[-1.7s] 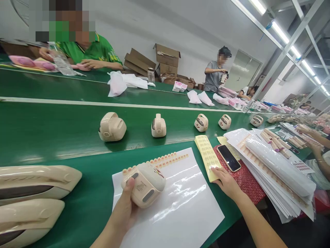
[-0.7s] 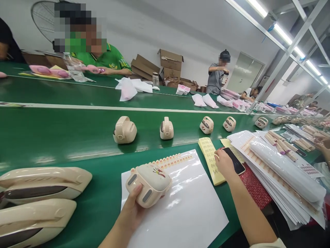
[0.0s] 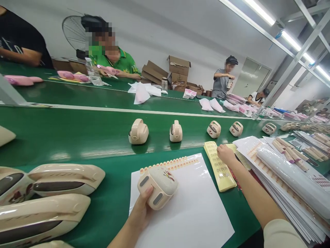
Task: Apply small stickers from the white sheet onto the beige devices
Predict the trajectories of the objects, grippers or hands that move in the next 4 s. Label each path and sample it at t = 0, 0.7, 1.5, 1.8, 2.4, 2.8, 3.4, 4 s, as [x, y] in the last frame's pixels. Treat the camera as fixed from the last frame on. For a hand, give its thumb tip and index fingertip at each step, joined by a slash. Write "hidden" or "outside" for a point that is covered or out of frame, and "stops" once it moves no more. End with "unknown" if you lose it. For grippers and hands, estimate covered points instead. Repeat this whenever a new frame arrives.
beige device with handle: [157, 187] [143, 181] [142, 181] [143, 181] [137, 183] [152, 177] [166, 185] [167, 184]
left hand: [154, 183]/[155, 171] [126, 182]/[141, 166] [122, 184]/[140, 166] [124, 182]/[142, 166] [113, 189]/[140, 165] [154, 185]/[148, 168] [166, 201]/[162, 173] [168, 199]/[162, 172]
right hand: [217, 151]/[214, 154] [169, 164]/[172, 168] [157, 172]/[159, 178] [158, 173]/[160, 177] [178, 156]/[173, 153] [184, 155]/[184, 157] [165, 179]/[171, 178] [166, 180]/[167, 180]

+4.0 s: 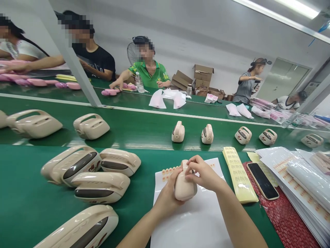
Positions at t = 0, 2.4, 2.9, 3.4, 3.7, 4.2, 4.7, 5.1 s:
beige device with handle: [185, 182] [236, 135] stops
beige device with handle: [207, 134] [209, 135] [175, 191] [176, 186] [178, 185] [185, 185] [186, 186] [182, 184]
right hand: [185, 178]/[186, 178] [210, 137]/[211, 135] [192, 190]/[191, 187] [248, 188]/[246, 190] [246, 185]/[247, 189] [217, 182]/[220, 186] [192, 186]/[195, 188] [221, 179]/[220, 180]

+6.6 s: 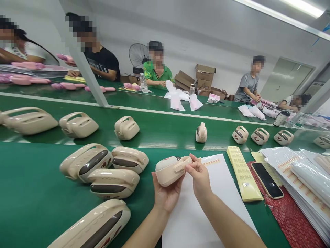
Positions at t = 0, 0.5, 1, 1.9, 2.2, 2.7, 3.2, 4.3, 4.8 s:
beige device with handle: [172, 171] [173, 171] [174, 172] [179, 172] [191, 182] stops
left hand: [155, 171]/[168, 157] [159, 171]/[170, 157] [161, 172]/[171, 159] [181, 183]/[173, 160] [193, 199]/[188, 169] [192, 197]/[188, 169] [193, 196]/[188, 168] [190, 194]/[188, 168] [190, 194]/[187, 168]
right hand: [184, 165]/[187, 169] [181, 168]/[185, 172] [181, 170]/[184, 169] [199, 159]/[201, 161] [195, 173]/[197, 172] [190, 175]/[192, 175] stops

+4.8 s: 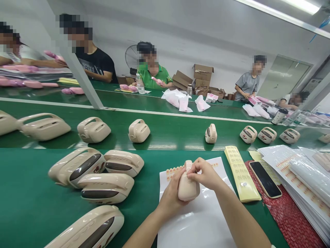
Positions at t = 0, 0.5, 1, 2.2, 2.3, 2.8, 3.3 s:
beige device with handle: [188, 183] [189, 183] [189, 183] [195, 130] [195, 129] [202, 134] [202, 134]
beige device with handle: [211, 134] [211, 134] [211, 134] [211, 134] [211, 134] [220, 135] [192, 191]
left hand: [188, 196]/[184, 169] [187, 196]/[184, 169] [188, 196]/[185, 169] [193, 194]/[194, 190] [193, 195]/[194, 190] [192, 191]/[193, 182] [172, 190]/[179, 177]
right hand: [187, 177]/[188, 178] [196, 183]/[183, 172] [190, 176]/[184, 166] [193, 130]/[194, 131] [195, 129]/[196, 129] [225, 135]/[223, 136] [206, 182]/[202, 179]

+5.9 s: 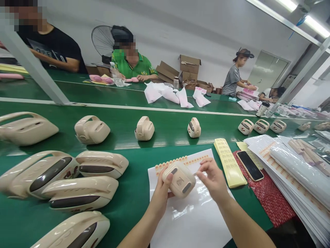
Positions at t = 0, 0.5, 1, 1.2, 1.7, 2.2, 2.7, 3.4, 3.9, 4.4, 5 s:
beige device with handle: [179, 178] [171, 179] [161, 173] [158, 172] [154, 168] [155, 168] [156, 170] [162, 167] [179, 175] stops
left hand: [171, 170]/[171, 165] [156, 168]/[165, 163] [145, 169]/[153, 159] [142, 169]/[153, 158] [135, 171]/[146, 155] [139, 171]/[152, 154] [140, 174]/[153, 155] [163, 173]/[157, 157] [181, 190]/[177, 166] [181, 189]/[176, 166] [181, 186]/[176, 166]
right hand: [197, 172]/[198, 174] [237, 163]/[239, 167] [208, 157]/[206, 152] [187, 157]/[186, 154] [169, 161]/[172, 167] [169, 161]/[169, 168] [164, 164]/[172, 153] [184, 154]/[186, 156] [174, 165]/[179, 167] [177, 164]/[182, 168] [183, 166]/[177, 170]

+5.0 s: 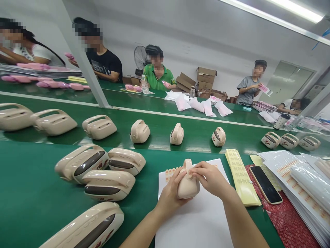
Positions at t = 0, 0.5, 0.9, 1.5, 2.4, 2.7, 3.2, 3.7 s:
beige device with handle: [188, 181] [190, 185] [186, 188] [204, 134] [208, 135] stops
beige device with handle: [177, 134] [177, 134] [177, 134] [177, 134] [175, 158] [183, 182] [178, 181] [181, 184]
left hand: [189, 194]/[186, 172] [190, 198]/[188, 178] [191, 208]/[179, 171] [196, 211]/[202, 198] [172, 185]/[184, 173] [164, 185]/[176, 171] [162, 171]/[172, 167] [166, 177]/[172, 168]
right hand: [193, 173]/[187, 177] [186, 184]/[186, 163] [195, 169]/[199, 171] [207, 133]/[209, 132] [189, 149]/[191, 156] [207, 180]/[208, 179] [248, 182]/[248, 185] [251, 179]/[252, 184]

